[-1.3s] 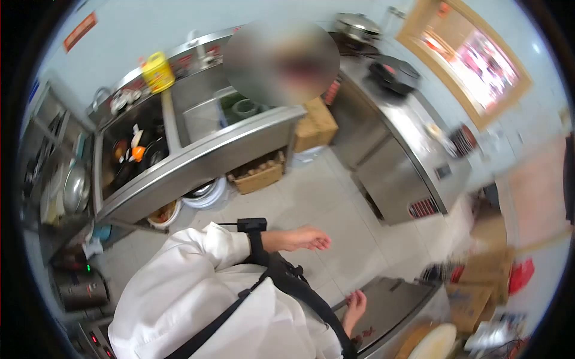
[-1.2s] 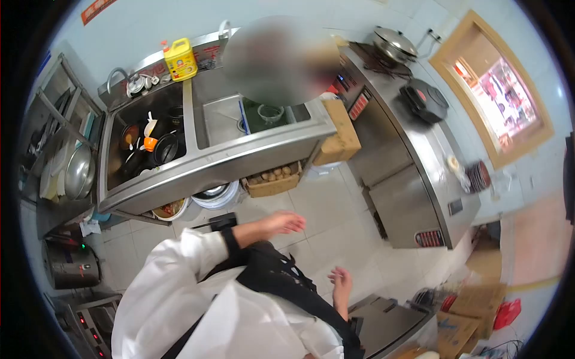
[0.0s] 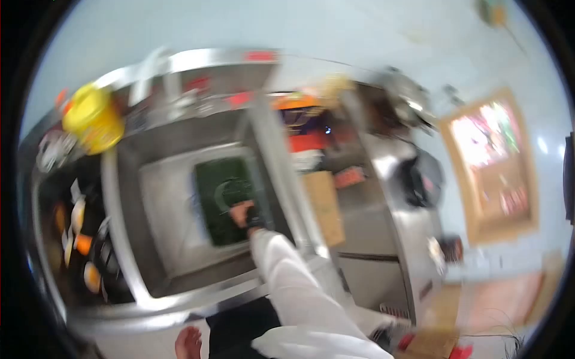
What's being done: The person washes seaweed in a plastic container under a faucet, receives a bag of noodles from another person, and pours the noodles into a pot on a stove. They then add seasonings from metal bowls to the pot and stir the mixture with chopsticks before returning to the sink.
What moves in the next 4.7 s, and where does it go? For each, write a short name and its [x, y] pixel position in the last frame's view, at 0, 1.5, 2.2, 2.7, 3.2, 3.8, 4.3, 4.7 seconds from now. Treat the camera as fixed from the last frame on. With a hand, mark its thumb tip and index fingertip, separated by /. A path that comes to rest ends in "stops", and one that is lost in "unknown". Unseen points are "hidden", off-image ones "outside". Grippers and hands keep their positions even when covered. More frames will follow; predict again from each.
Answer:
small round translucent plastic tub: [234, 195] [95, 213] hidden hidden hidden hidden hidden hidden
left hand: [184, 331]/[189, 327] [138, 339]/[141, 332] unknown
right hand: [232, 208]/[235, 209] [107, 239]/[101, 237] unknown

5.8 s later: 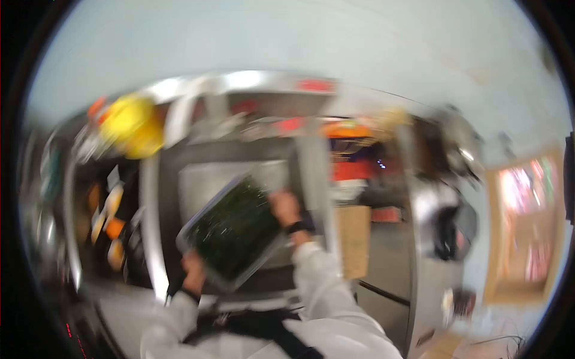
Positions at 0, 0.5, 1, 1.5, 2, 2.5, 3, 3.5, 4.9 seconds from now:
clear rectangular plastic container: [235, 230] [192, 272] [153, 298] [135, 301] [142, 294] [140, 295] [138, 296] [135, 297] [141, 290]
green seaweed strips: [236, 230] [193, 275] [151, 300] [136, 302] [143, 297] [149, 287] [149, 289] [142, 292] [139, 287]
left hand: [201, 254]/[199, 249] [138, 277]/[134, 270] [111, 290]/[107, 282] [106, 291]/[95, 276] [143, 306]/[142, 291] [109, 300]/[97, 280] [108, 300]/[97, 281] stops
right hand: [272, 199]/[274, 199] [267, 248]/[272, 250] [213, 302]/[220, 302] [182, 309]/[178, 296] [174, 313]/[166, 299] [159, 286]/[159, 271] [155, 291]/[145, 274] [156, 307]/[156, 300] [105, 326]/[109, 326]

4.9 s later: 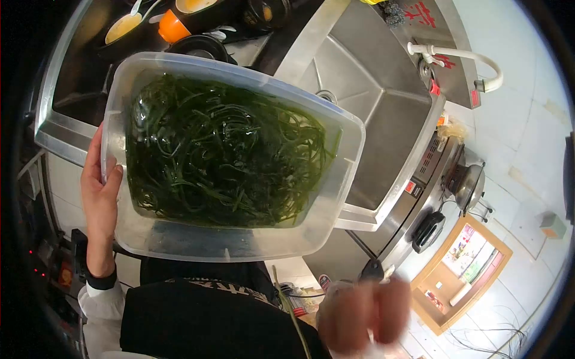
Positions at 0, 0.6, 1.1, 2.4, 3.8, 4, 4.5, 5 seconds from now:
clear rectangular plastic container: [232, 157] [229, 160] [232, 162] [269, 195] [291, 202] [291, 203] [291, 204] [303, 217]
green seaweed strips: [226, 151] [221, 153] [225, 156] [254, 172] [271, 173] [270, 169] [263, 157] [256, 148]
left hand: [116, 171]/[106, 126] [117, 168]/[106, 122] [117, 172]/[108, 119] [142, 222]/[121, 146] [157, 252]/[142, 151] [161, 253]/[144, 148] [162, 252]/[145, 144] [175, 271]/[155, 145]
right hand: [392, 318]/[375, 309] [250, 182]/[249, 151] [252, 191]/[269, 144] [315, 155]/[334, 129] [326, 148]/[333, 115] [325, 146]/[331, 113] unknown

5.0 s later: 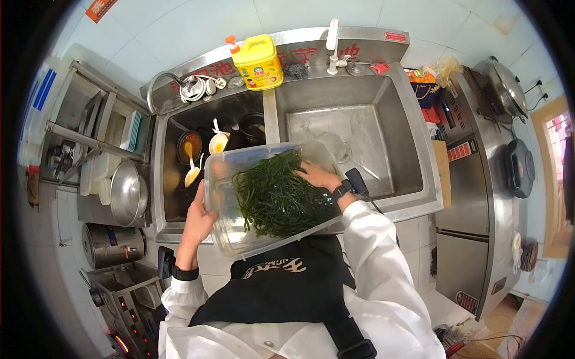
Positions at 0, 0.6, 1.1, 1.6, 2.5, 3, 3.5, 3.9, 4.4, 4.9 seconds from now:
clear rectangular plastic container: [274, 197] [272, 200] [266, 203] [263, 204] [267, 203] [265, 201] [255, 205] [257, 203] [266, 193] [272, 185]
green seaweed strips: [280, 196] [280, 196] [273, 199] [274, 199] [274, 195] [270, 195] [264, 204] [270, 200] [270, 194] [268, 189]
left hand: [214, 215]/[205, 182] [213, 216]/[203, 183] [209, 224]/[199, 191] [209, 226]/[198, 191] [209, 217]/[196, 181] [206, 215]/[194, 178] [199, 229]/[187, 193] [202, 221]/[189, 184] [207, 202]/[195, 162] [218, 185]/[208, 142]
right hand: [294, 173]/[295, 162] [293, 177]/[299, 168] [281, 202]/[282, 190] [286, 181]/[292, 161] [286, 178]/[294, 167] [279, 188]/[277, 184] [269, 202]/[276, 193] [275, 180]/[279, 165] [281, 177]/[282, 169] [289, 181]/[280, 171]

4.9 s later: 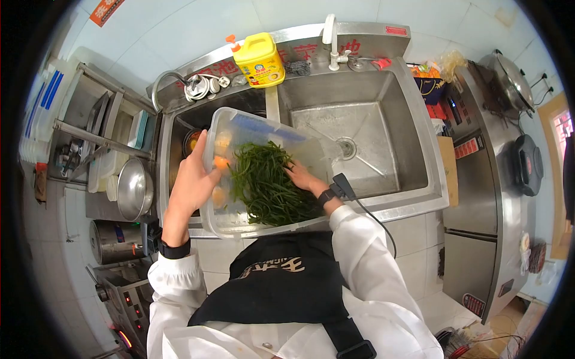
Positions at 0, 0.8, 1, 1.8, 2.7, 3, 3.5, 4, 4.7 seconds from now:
clear rectangular plastic container: [265, 175] [276, 163] [281, 161] [286, 157] [245, 191] [257, 185] [335, 128] [366, 148] [338, 137]
green seaweed strips: [270, 184] [274, 181] [280, 183] [299, 190] [270, 194] [277, 189] [350, 146] [353, 143] [332, 128]
left hand: [212, 174]/[204, 135] [261, 148]/[247, 107] [276, 145]/[263, 104] [304, 149]/[293, 102] [180, 210]/[177, 191] [187, 208]/[186, 192] [213, 189]/[216, 172] [255, 206]/[259, 194] [258, 200]/[262, 190]
right hand: [290, 176]/[281, 166] [292, 179]/[285, 169] [296, 179]/[290, 170] [293, 174]/[289, 164] [272, 170]/[276, 159] [301, 170]/[307, 174] [388, 147]/[390, 156] [385, 163]/[387, 166] [355, 123]/[358, 123]

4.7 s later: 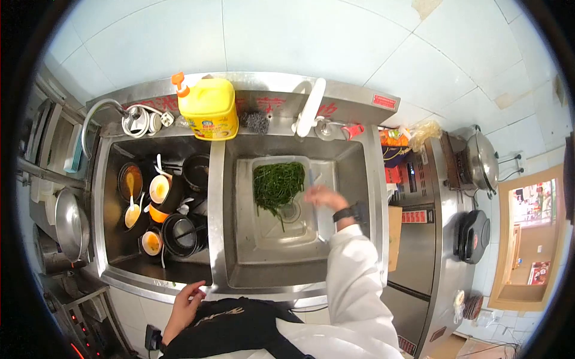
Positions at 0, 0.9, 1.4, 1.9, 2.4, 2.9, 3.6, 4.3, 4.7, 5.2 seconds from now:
left hand: [201, 296]/[204, 285] [205, 299]/[207, 289] [213, 318]/[217, 307] [244, 345]/[251, 338] outside outside [420, 355]/[415, 356] [438, 333]/[434, 332] [447, 299]/[443, 299] [477, 293]/[475, 294]
right hand: [306, 200]/[310, 199] [327, 129]/[325, 118] [355, 219]/[351, 194] [345, 297]/[355, 283] outside outside outside [474, 340]/[477, 338] [506, 326]/[507, 324] [516, 301]/[517, 298]

